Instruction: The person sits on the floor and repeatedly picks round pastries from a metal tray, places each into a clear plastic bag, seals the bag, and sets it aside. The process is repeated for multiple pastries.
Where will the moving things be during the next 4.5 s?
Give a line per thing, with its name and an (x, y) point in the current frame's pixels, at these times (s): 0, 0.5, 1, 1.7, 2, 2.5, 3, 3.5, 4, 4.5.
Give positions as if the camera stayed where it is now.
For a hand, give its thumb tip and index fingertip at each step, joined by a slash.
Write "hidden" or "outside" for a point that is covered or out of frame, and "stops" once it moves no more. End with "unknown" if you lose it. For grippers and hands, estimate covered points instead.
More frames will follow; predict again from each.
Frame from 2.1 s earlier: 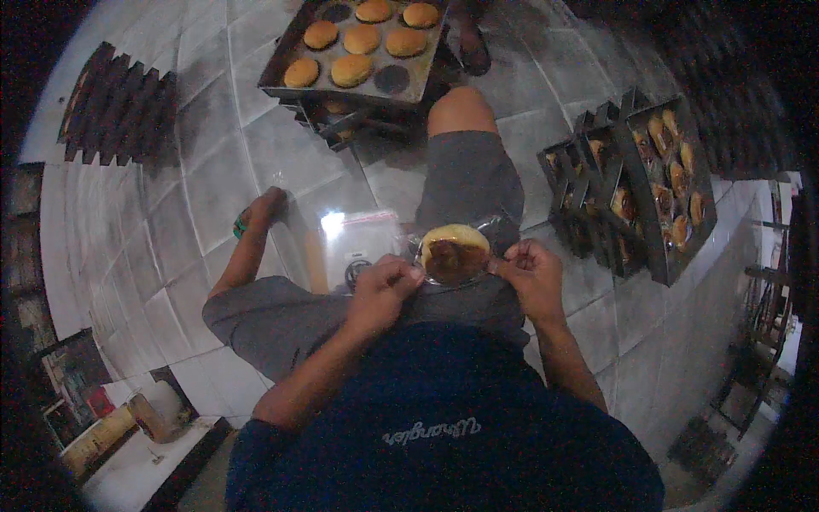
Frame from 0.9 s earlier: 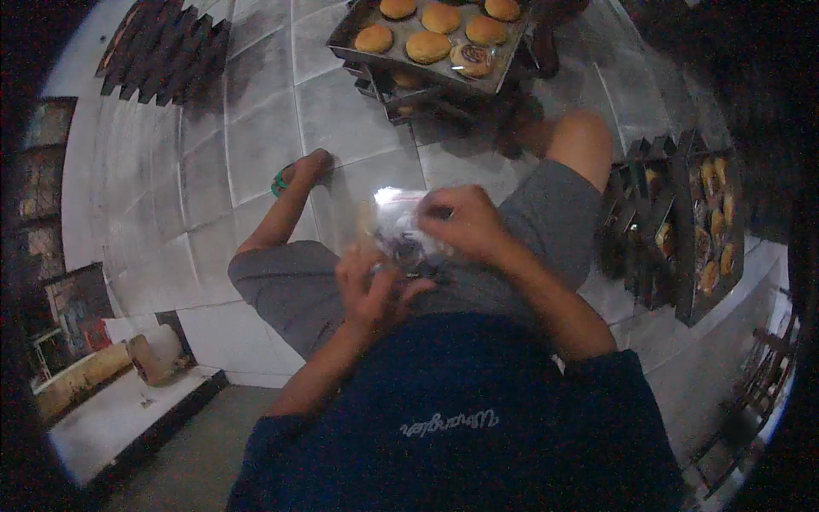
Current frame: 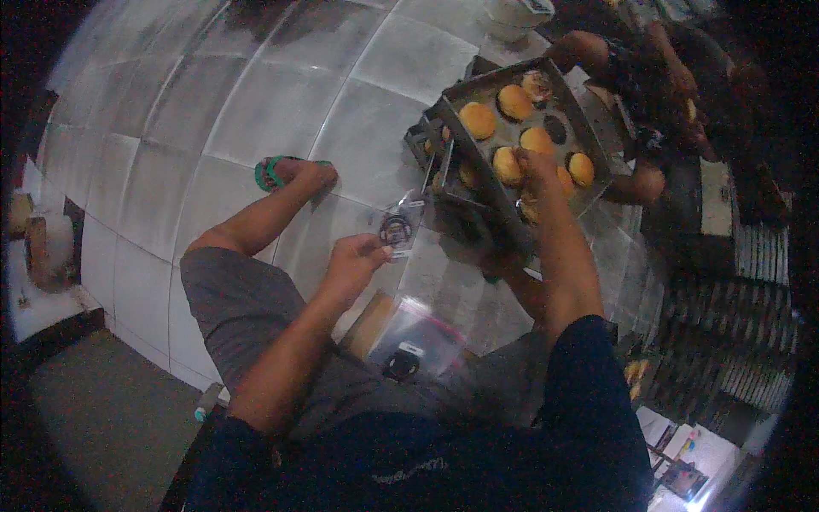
round golden pastry: (508, 164) (503, 155) (480, 318) (431, 352) (476, 357) (474, 361) (508, 383) (482, 368) (476, 340) (526, 385)
clear printed plastic bag: (398, 227) (378, 232) (417, 249) (434, 340) (466, 363) (467, 361) (498, 383) (478, 368) (471, 341) (514, 389)
left hand: (390, 250)/(392, 250) (376, 220)/(381, 244) (414, 286)/(432, 275) (392, 333)/(419, 313) (432, 381)/(433, 364) (422, 296)/(475, 314) (445, 359)/(522, 349) (458, 323)/(507, 318) (457, 293)/(491, 298) (483, 338)/(541, 326)
right hand: (515, 145)/(521, 153) (506, 147)/(511, 150) (457, 331)/(485, 300) (422, 396)/(424, 363) (479, 372)/(480, 358) (470, 424)/(479, 412) (436, 440)/(450, 425) (529, 492)/(529, 482) (435, 474)/(441, 471) (504, 422)/(537, 393)

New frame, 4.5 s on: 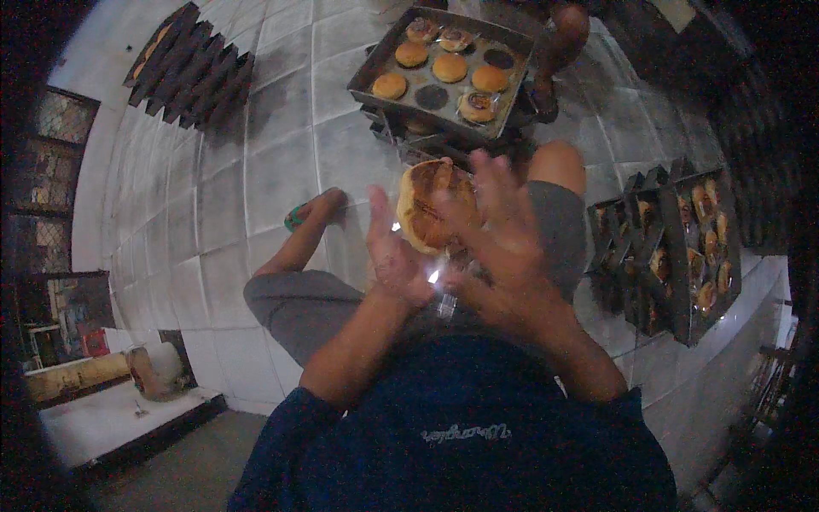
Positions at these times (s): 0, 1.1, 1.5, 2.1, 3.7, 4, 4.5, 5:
round golden pastry: (438, 205) (523, 251) (525, 258) (527, 265) (439, 96) (431, 92) stops
round golden pastry: (490, 79) (490, 79) (490, 79) (490, 79) (490, 79) (490, 79) (490, 79) (517, 77)
clear printed plastic bag: (438, 218) (525, 243) (527, 250) (527, 263) (439, 96) (431, 92) stops
clear printed plastic bag: hidden hidden hidden hidden hidden (416, 256) (383, 174) (340, 169)
left hand: (363, 183)/(442, 160) (504, 211)/(502, 212) (509, 216)/(505, 221) (523, 214)/(519, 222) (417, 283)/(415, 261) (423, 294)/(414, 285) (375, 207)/(383, 206) (338, 180)/(344, 181)
right hand: (446, 255)/(453, 206) (574, 226)/(569, 220) (562, 217)/(556, 187) (569, 233)/(561, 232) (456, 121)/(451, 100) (428, 268)/(431, 244) (420, 206)/(425, 190) (518, 57)/(522, 61)

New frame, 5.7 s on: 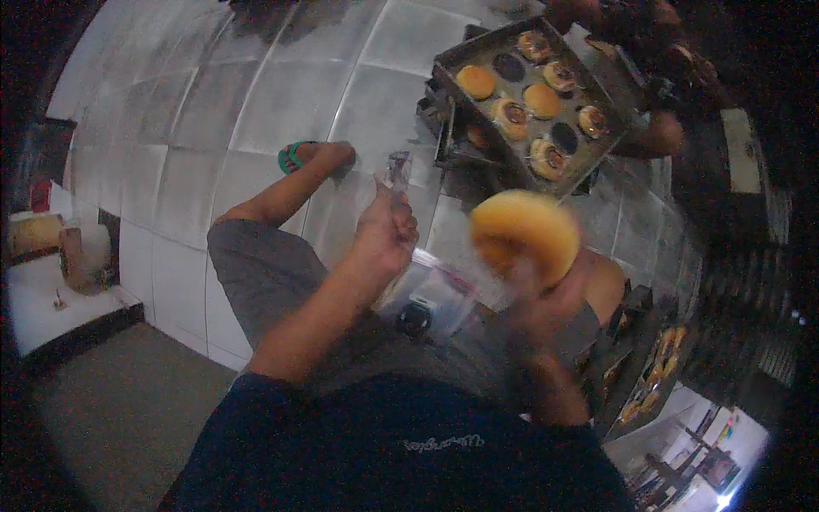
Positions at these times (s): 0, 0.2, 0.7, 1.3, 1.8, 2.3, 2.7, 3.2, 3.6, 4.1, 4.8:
round golden pastry: (525, 238) (481, 258) (483, 325) (497, 324) (483, 317) (459, 322) (485, 285) (481, 291) (514, 322) (525, 300) (530, 350)
clear printed plastic bag: (397, 177) (416, 177) (448, 225) (445, 219) (402, 257) (449, 299) (466, 286) (472, 286) (500, 316) (510, 298) (533, 337)
left hand: (378, 181)/(396, 201) (396, 197)/(425, 213) (427, 272)/(455, 265) (428, 250)/(463, 243) (410, 302)/(426, 251) (442, 344)/(461, 320) (435, 316)/(426, 327) (442, 248)/(504, 266) (475, 281)/(549, 286) (500, 270)/(549, 269) (533, 324)/(524, 299)
right hand: (512, 237)/(534, 206) (467, 278)/(507, 238) (471, 330)/(506, 302) (489, 342)/(530, 306) (469, 356)/(497, 298) (474, 332)/(484, 313) (489, 314)/(495, 308) (516, 365)/(550, 338) (445, 406)/(457, 390) (464, 403)/(471, 387) (560, 359)/(558, 348)

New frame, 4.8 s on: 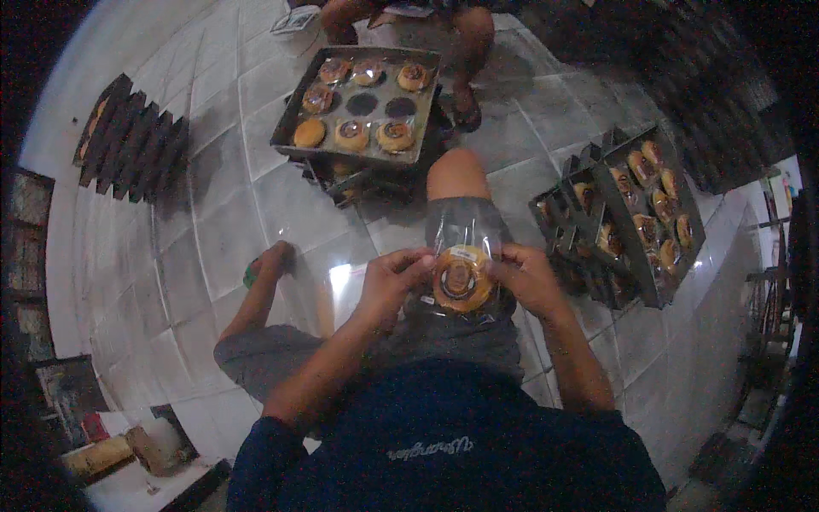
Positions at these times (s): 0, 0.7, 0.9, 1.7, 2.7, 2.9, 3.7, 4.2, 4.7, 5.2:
round golden pastry: (462, 278) (449, 253) (457, 236) (418, 173) (405, 106) stops
round golden pastry: (308, 133) (308, 133) (308, 133) (308, 133) (308, 133) (308, 133) (313, 135) (244, 248) (264, 207) (309, 215)
clear printed plastic bag: (462, 266) (448, 246) (457, 236) (418, 173) (405, 106) stops
clear printed plastic bag: hidden hidden hidden hidden (346, 295) (314, 239) (278, 237) (306, 240) (248, 259) (242, 271)
left hand: (427, 254)/(423, 243) (398, 213)/(399, 215) (399, 238)/(401, 240) (381, 293)/(376, 283) (384, 345)/(371, 334) (341, 267)/(346, 264) (263, 239)/(278, 248) (298, 239)/(312, 245) (238, 258)/(248, 258) (233, 276)/(242, 273)
right hand: (484, 264)/(485, 257) (497, 208)/(499, 215) (513, 244)/(519, 252) (407, 187)/(413, 145) (365, 284)/(366, 275) (337, 249)/(344, 248) (305, 132)/(313, 130) (320, 238)/(323, 231) (335, 257)/(341, 255) (332, 216)/(327, 201)

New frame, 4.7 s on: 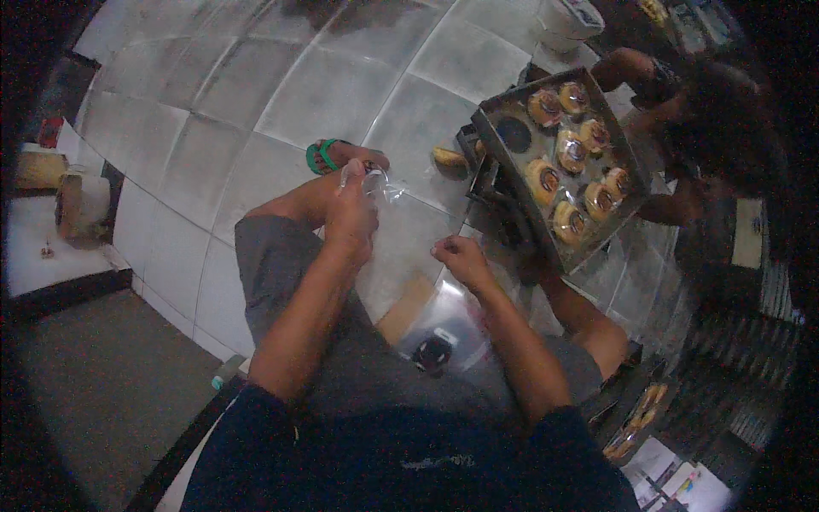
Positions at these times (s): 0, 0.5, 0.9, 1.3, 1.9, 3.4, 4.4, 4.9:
round golden pastry: (448, 160) (437, 174) (417, 148) (475, 273) (385, 342) (564, 373) (555, 429) (554, 406)
clear printed plastic bag: (374, 186) (346, 183) (351, 170) (402, 194) (343, 282) (547, 314) (502, 367) (506, 350)
square metal baking tray: (566, 159) (566, 159) (566, 159) (566, 159) (572, 151) (634, 426) stops
left hand: (363, 174)/(372, 183) (331, 177)/(344, 184) (327, 183)/(345, 183) (425, 231)/(418, 207) (343, 302)/(359, 285) (511, 337)/(517, 314) (470, 396)/(466, 387) (442, 309)/(472, 331)
right hand: (435, 248)/(437, 248) (440, 184)/(449, 168) (431, 176)/(458, 144) (451, 277)/(466, 229) (577, 230)/(568, 226) (541, 396)/(538, 365) (513, 370)/(521, 368) (495, 410)/(511, 393)

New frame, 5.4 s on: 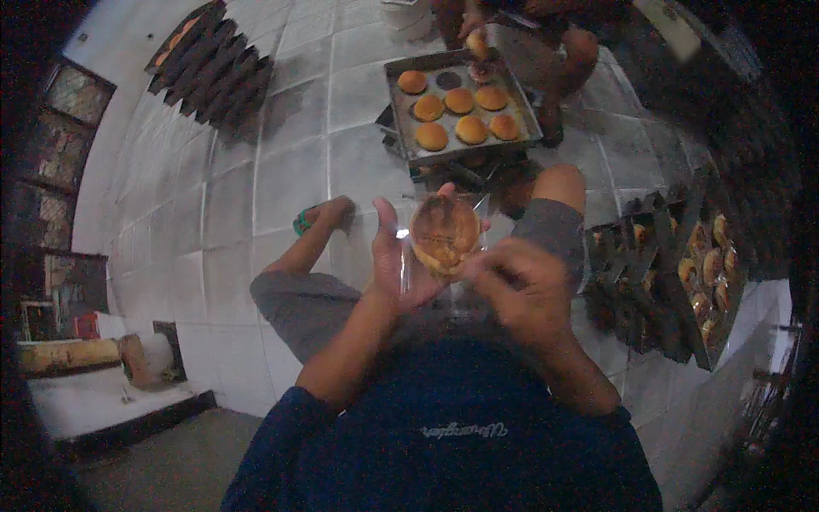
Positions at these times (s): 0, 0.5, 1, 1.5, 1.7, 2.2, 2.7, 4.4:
round golden pastry: (445, 234) (438, 222) (529, 267) (523, 236) (531, 231) (495, 275) (736, 223) hidden
round golden pastry: (431, 136) (431, 136) (431, 136) (431, 136) (431, 136) (431, 136) (431, 136) (410, 136)
clear printed plastic bag: (442, 242) (440, 233) (530, 255) (525, 228) (531, 229) (495, 275) (736, 223) hidden
left hand: (383, 198)/(457, 189) (391, 195)/(451, 194) (499, 237)/(496, 239) (491, 193)/(488, 196) (490, 213)/(488, 215) (484, 290)/(478, 282) (410, 264)/(414, 255) (349, 196)/(353, 208)
right hand: (459, 282)/(466, 248) (494, 391)/(479, 366) (554, 252)/(551, 249) (566, 214)/(562, 220) (574, 240)/(575, 246) (566, 285)/(567, 281) (724, 233)/(740, 227) (413, 129)/(418, 132)

